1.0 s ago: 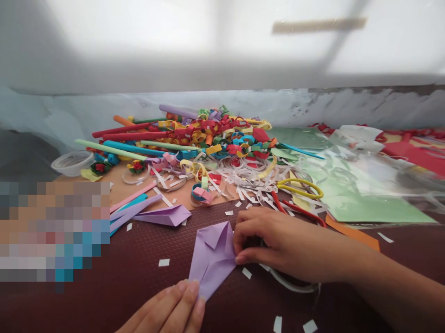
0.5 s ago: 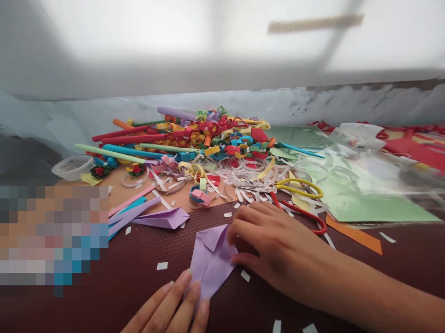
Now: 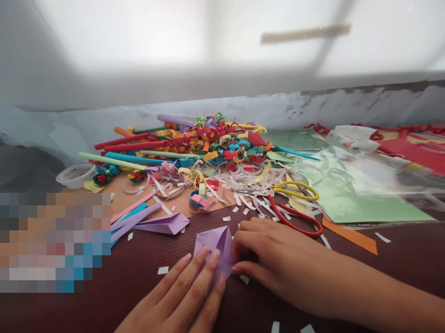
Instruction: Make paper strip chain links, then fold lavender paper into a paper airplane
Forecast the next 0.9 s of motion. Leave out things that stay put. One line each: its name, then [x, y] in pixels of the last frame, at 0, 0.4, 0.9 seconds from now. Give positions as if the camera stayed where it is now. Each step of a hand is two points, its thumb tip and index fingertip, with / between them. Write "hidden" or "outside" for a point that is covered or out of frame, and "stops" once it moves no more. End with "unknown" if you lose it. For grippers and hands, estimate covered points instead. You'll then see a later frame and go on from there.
lavender folded paper: [213, 257] [217, 259] [222, 262]
left hand: [186, 307]/[223, 282] [190, 296]/[228, 265] [181, 289]/[218, 278]
right hand: [236, 262]/[243, 263] [232, 261]/[241, 263] [232, 254]/[215, 252]

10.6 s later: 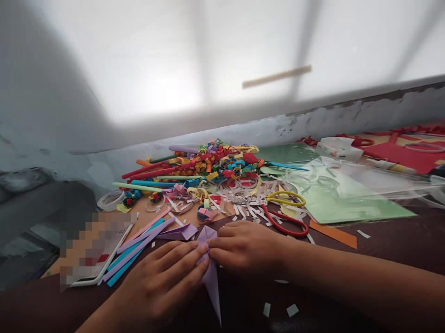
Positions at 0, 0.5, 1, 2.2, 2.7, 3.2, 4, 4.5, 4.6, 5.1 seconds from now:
lavender folded paper: [210, 266] [199, 274] [203, 282] hidden [206, 279] [201, 281] [199, 279] [207, 270] stops
lavender folded paper: [179, 233] [179, 233] [179, 233] [179, 233] [179, 233] [179, 233] [182, 229] [220, 197] [224, 198] [223, 191]
left hand: [193, 279]/[209, 268] [202, 300]/[211, 288] [188, 284]/[188, 299] unknown
right hand: [214, 258]/[219, 263] [223, 264]/[218, 271] [227, 277]/[228, 290] unknown

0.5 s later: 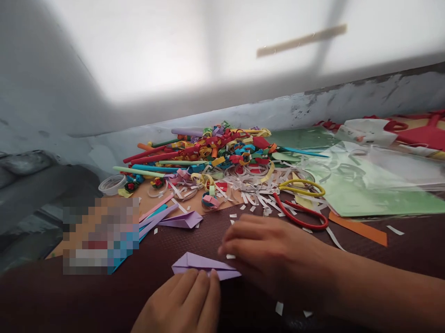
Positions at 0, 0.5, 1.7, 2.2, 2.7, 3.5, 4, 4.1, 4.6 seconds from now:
lavender folded paper: [203, 265] [207, 272] hidden [210, 269] [205, 272] [203, 270] [211, 261] stops
lavender folded paper: [183, 220] [183, 220] [183, 220] [183, 220] [183, 220] [184, 217] [227, 184] [231, 185] [231, 178]
left hand: [206, 296]/[216, 281] [191, 275]/[191, 289] unknown
right hand: [230, 257]/[224, 265] [232, 269]/[233, 282] unknown

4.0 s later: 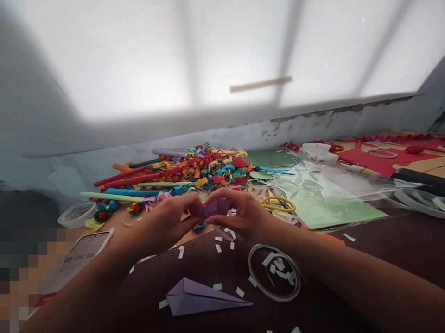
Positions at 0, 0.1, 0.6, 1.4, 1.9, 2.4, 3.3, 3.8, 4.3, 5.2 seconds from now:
lavender folded paper: [213, 209] [217, 210] [216, 203] [200, 187] [193, 180] [192, 176] [197, 180] [183, 178] [192, 176] [219, 193]
thin white tape roll: [274, 272] [274, 272] [274, 272] [274, 272] [272, 267] [247, 226] [206, 216] [195, 209] [201, 216] [228, 213]
left hand: [203, 217]/[198, 218] [206, 214]/[201, 211] [205, 210]/[202, 226] [193, 198]/[189, 214] [192, 197]/[191, 205] [189, 197]/[191, 204] [195, 198]/[192, 207] [181, 194]/[180, 201] [190, 195]/[187, 204] [211, 211]/[210, 209]
right hand: [206, 225]/[206, 209] [208, 217]/[212, 210] [217, 215]/[214, 191] [251, 239]/[256, 231] [287, 309]/[279, 296] [261, 237]/[239, 229] [211, 221]/[201, 226] [207, 248]/[212, 248] [212, 221]/[203, 211] [215, 213]/[221, 216]

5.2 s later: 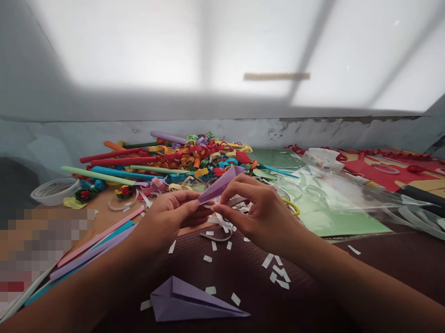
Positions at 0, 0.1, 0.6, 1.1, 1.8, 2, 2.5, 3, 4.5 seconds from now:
lavender folded paper: [221, 184] [219, 186] [225, 191] [218, 200] [216, 202] [217, 198] [218, 199] [214, 200] [211, 207]
left hand: [212, 203]/[210, 200] [212, 204]/[210, 201] [219, 211]/[224, 211] [219, 213]/[222, 211] [220, 213]/[223, 213] [220, 210]/[219, 216] [217, 209]/[214, 215] [220, 208]/[222, 212] [223, 214]/[214, 224]
right hand: [216, 205]/[223, 210] [214, 209]/[221, 213] [211, 207]/[212, 210] [213, 207]/[221, 213] [214, 205]/[220, 211] [215, 205]/[218, 209] [216, 203]/[221, 206] [214, 206]/[218, 209] [216, 211]/[210, 200]

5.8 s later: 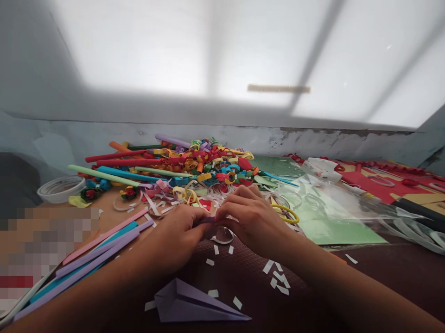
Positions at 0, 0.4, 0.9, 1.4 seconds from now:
lavender folded paper: [208, 223] [205, 224] [194, 217] [187, 224]
thin white tape roll: hidden [241, 188] [226, 191] [235, 189]
left hand: [222, 227]/[214, 238] [221, 221]/[218, 230] [211, 214]/[207, 219] [205, 197]/[199, 202]
right hand: [220, 218]/[219, 224] [224, 218]/[216, 223] [234, 187]/[234, 188] [260, 172]/[252, 148]

